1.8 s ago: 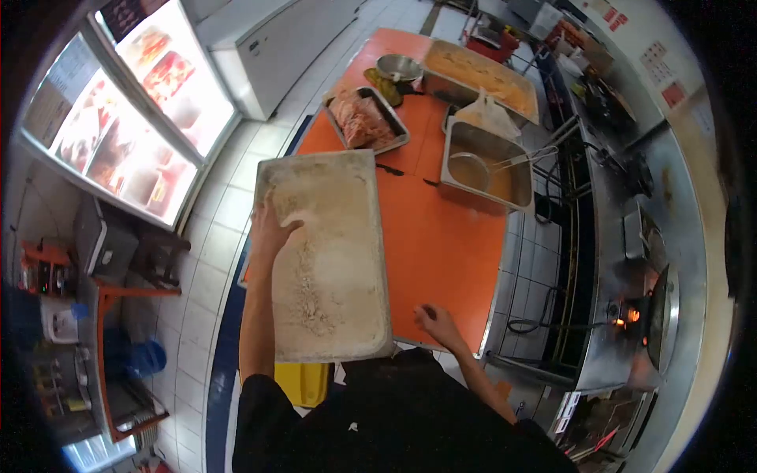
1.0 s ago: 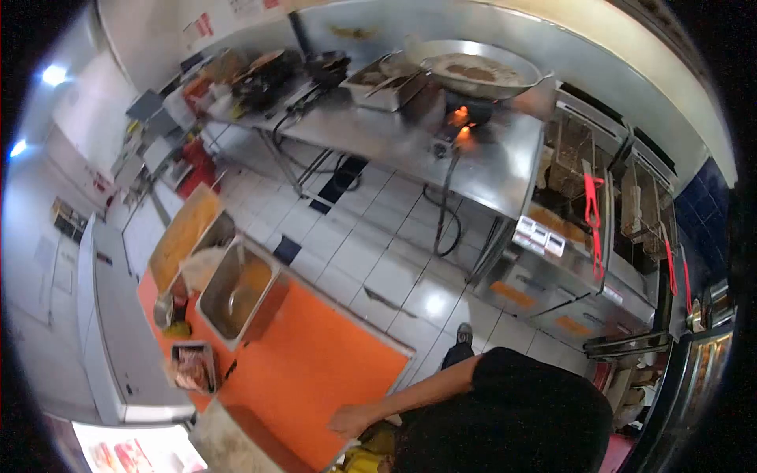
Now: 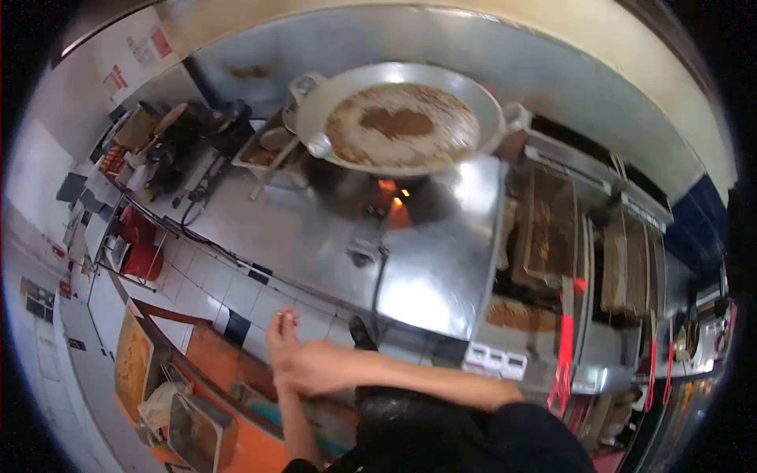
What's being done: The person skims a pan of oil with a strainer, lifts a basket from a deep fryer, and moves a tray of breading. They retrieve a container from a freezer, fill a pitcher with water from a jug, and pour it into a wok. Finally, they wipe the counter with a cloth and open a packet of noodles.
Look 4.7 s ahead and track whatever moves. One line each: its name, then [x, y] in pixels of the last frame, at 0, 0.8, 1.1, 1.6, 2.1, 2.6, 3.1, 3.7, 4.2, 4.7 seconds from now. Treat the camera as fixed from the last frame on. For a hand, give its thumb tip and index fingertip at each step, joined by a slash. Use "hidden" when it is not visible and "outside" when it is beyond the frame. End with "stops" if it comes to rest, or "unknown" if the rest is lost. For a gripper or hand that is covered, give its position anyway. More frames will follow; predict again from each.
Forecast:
fine mesh skimmer with wire handle: [274, 142] [258, 131] [260, 136] [262, 145] [300, 36] [342, 66] [382, 95] [431, 129] [428, 103] [364, 56]
left hand: [289, 311]/[294, 309] [258, 162]/[261, 165] [248, 204]/[250, 202] [253, 217]/[254, 216] [241, 100]/[253, 105] [299, 80]/[303, 74] [328, 110]/[312, 119] [365, 116]/[376, 125] [393, 102]/[394, 103] [325, 71]/[329, 74]
right hand: [286, 379]/[289, 367] [351, 275]/[355, 278] [335, 252]/[330, 265] [358, 263]/[350, 268] [357, 256]/[359, 266] [346, 278]/[358, 283] [379, 338]/[378, 340] [367, 391]/[365, 393] [354, 381]/[354, 382] [351, 376]/[343, 377]

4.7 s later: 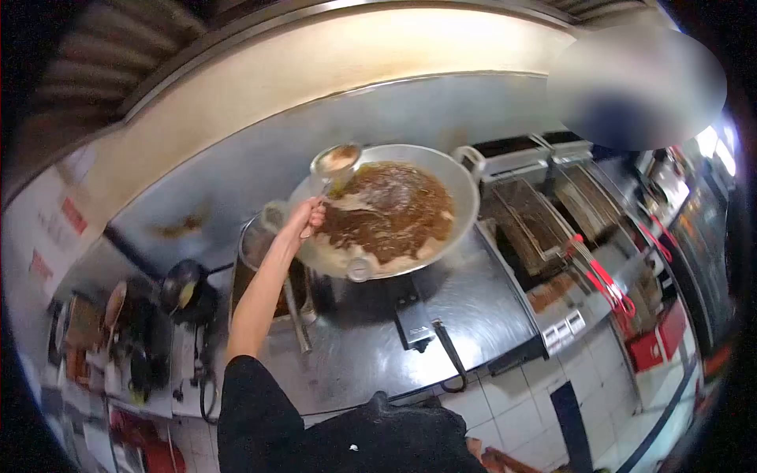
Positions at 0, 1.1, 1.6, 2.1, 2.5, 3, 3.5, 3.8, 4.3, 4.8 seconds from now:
fine mesh skimmer with wire handle: [335, 166] [247, 301] [247, 295] [302, 178] [342, 214] [408, 230] [426, 189] [384, 177] [316, 175] [225, 189]
left hand: [317, 195]/[322, 197] [243, 362]/[238, 349] [246, 366]/[242, 352] [264, 236]/[265, 227] [310, 236]/[314, 239] [354, 241]/[365, 245] [389, 215]/[392, 214] [374, 201]/[375, 199] [299, 211]/[305, 211] [214, 262]/[223, 250]
right hand: [465, 435]/[461, 440] [450, 401]/[446, 405] [464, 395]/[461, 399] [476, 406]/[474, 409] [481, 418]/[477, 423] [473, 412]/[470, 414] [475, 415]/[472, 419] [474, 419]/[471, 421] [472, 406]/[470, 408] [470, 389]/[468, 393]

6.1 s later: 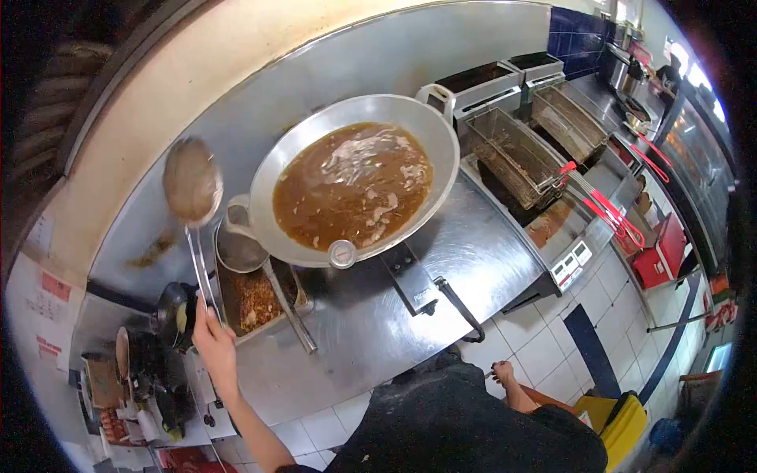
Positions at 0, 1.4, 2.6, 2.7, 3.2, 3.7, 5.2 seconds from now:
fine mesh skimmer with wire handle: [193, 189] [386, 169] [212, 248] [218, 277] [243, 285] stops
left hand: [210, 308]/[203, 291] [377, 198]/[388, 202] [214, 361]/[218, 345] [230, 371]/[228, 359] [249, 383]/[239, 367] [517, 359]/[520, 343] [614, 243]/[610, 247]
right hand: [493, 360]/[491, 366] [511, 351]/[509, 353] [487, 376]/[486, 381] [483, 381]/[483, 384] [476, 381]/[475, 385] [529, 390]/[527, 391] [600, 226]/[596, 225]

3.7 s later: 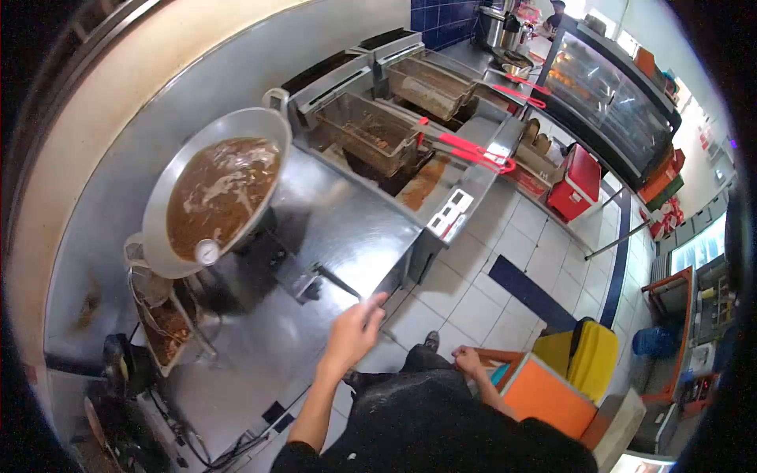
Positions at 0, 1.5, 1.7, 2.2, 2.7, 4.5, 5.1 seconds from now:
red-handled fryer basket with fried food: hidden [416, 117] [430, 104] [438, 117] [445, 114] [439, 105] hidden
left hand: [378, 312]/[378, 296] [491, 180]/[488, 184] [484, 221]/[481, 226] [510, 301]/[509, 305] [503, 305]/[503, 304] [446, 339]/[445, 344] [386, 383]/[388, 380]
right hand: [456, 348]/[456, 350] [477, 170]/[474, 170] [474, 147]/[471, 157] [465, 155]/[468, 162] [486, 159]/[490, 165] [468, 131]/[456, 143] [349, 231]/[357, 231]

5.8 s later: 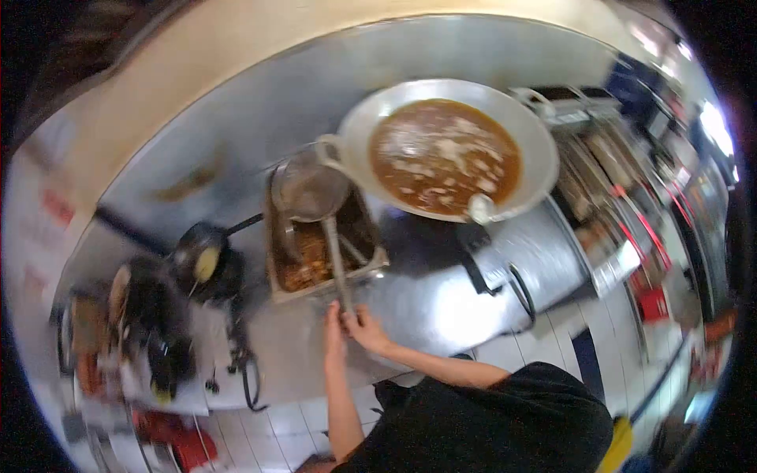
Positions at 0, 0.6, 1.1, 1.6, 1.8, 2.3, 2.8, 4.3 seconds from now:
fine mesh skimmer with wire handle: [292, 236] [300, 251] [265, 125] [352, 115] [377, 132] [446, 175] [484, 137] [306, 223]
left hand: [331, 301]/[343, 302] [306, 333]/[315, 340] [250, 256]/[263, 260] [324, 148]/[320, 145] [360, 155]/[357, 154] [456, 161]/[450, 173] [487, 158]/[492, 162] [275, 307]/[275, 293]
right hand: [347, 311]/[353, 311] [432, 310]/[427, 320] [496, 288]/[502, 290] [500, 291]/[507, 285] [505, 304]/[513, 301] [502, 330]/[504, 330] [514, 335]/[515, 334] [476, 346]/[481, 347]

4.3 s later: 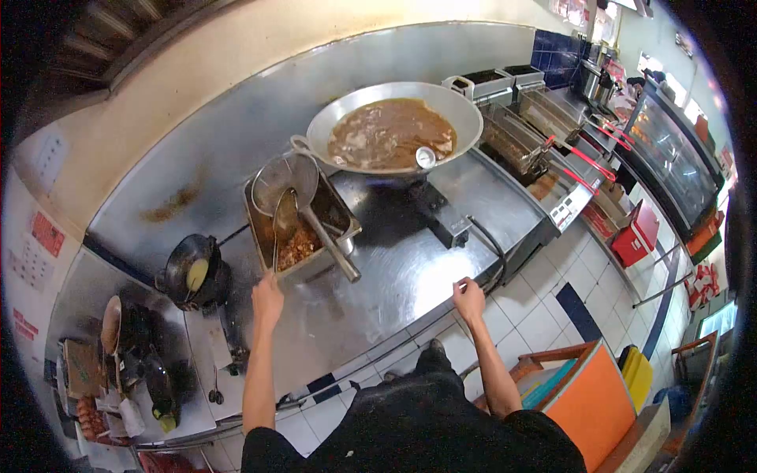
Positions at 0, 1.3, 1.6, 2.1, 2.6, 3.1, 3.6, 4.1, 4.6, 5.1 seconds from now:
fine mesh skimmer with wire handle: [285, 220] [349, 120] [392, 128] [442, 119] [448, 96] [377, 75] [289, 234] [267, 231] hidden hidden
left hand: [271, 277]/[269, 266] [327, 146]/[324, 146] [368, 143]/[371, 144] [412, 133]/[417, 134] [427, 116]/[432, 115] [359, 120]/[359, 115] [309, 296]/[297, 284] [283, 302]/[274, 284] [308, 218]/[305, 207] [427, 396]/[426, 393]
right hand: [456, 282]/[461, 284] [464, 236]/[465, 243] [465, 234]/[462, 243] [469, 238]/[469, 245] [486, 262]/[483, 266] [486, 267]/[487, 271] [401, 276]/[396, 287] [356, 272]/[340, 286] [473, 390]/[465, 387] outside

